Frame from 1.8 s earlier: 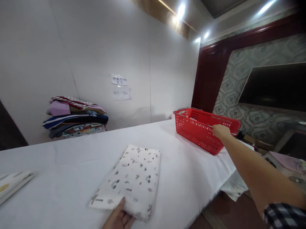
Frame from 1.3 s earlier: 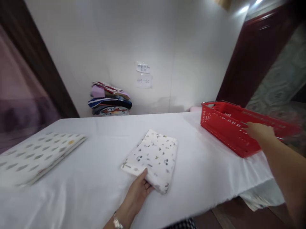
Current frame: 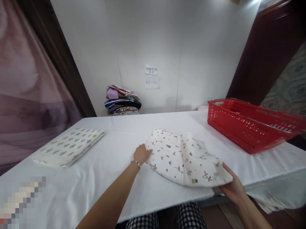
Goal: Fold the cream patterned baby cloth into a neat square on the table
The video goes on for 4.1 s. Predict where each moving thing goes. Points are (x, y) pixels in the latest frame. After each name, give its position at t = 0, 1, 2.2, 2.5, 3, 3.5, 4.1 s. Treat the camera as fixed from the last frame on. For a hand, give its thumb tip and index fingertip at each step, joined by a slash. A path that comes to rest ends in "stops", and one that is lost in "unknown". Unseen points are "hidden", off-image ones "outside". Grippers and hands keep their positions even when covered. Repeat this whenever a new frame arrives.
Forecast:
cream patterned baby garment: (184, 159) (160, 149) (161, 170) (163, 175) (164, 179) (153, 177) (162, 171)
left hand: (151, 149)/(147, 147) (139, 138)/(137, 135) unknown
right hand: (220, 165)/(213, 163) (184, 137)/(184, 136) (208, 181)/(204, 180) (220, 193)/(215, 191) (219, 198)/(216, 195) (179, 168)/(175, 165) (146, 170)/(144, 168)

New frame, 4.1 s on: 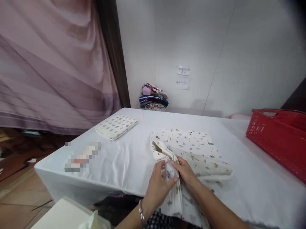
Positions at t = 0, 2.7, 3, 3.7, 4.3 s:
cream patterned baby garment: (186, 167) hidden (177, 149) (174, 142) (175, 148)

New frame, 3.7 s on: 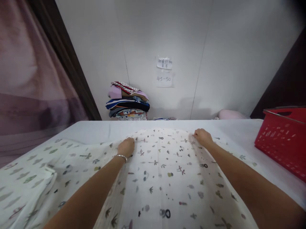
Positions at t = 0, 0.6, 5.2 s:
cream patterned baby garment: (162, 178) (162, 217) (193, 178)
left hand: (133, 143)/(134, 145) (153, 160)/(157, 156) (190, 203)/(195, 211)
right hand: (195, 134)/(195, 137) (217, 213)/(220, 223) outside/(206, 206)

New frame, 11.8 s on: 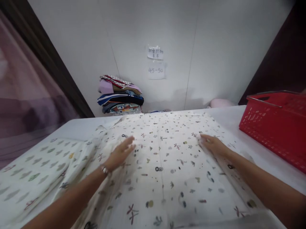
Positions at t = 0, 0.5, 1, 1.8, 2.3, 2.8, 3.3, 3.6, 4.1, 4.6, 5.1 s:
cream patterned baby garment: (162, 165) (163, 166) (175, 167) (168, 203) (154, 196) (134, 215) (138, 192) (130, 186) (126, 202) (125, 203) (124, 205)
left hand: (133, 145)/(132, 136) outside/(127, 214) (75, 211)/(95, 187) outside/(110, 228) (171, 195)/(172, 182) (127, 203)/(127, 189) (107, 178)/(112, 169) (107, 177)/(105, 170) (100, 178)/(103, 177) (95, 180)/(100, 179) (96, 183)/(99, 183)
right hand: (202, 142)/(200, 134) (269, 187)/(268, 176) (297, 204)/(287, 183) (269, 183)/(260, 170) (211, 166)/(199, 146) outside (163, 166)/(162, 166) (146, 154)/(148, 153) (104, 185)/(102, 179) (110, 184)/(107, 177) (106, 186)/(104, 177)

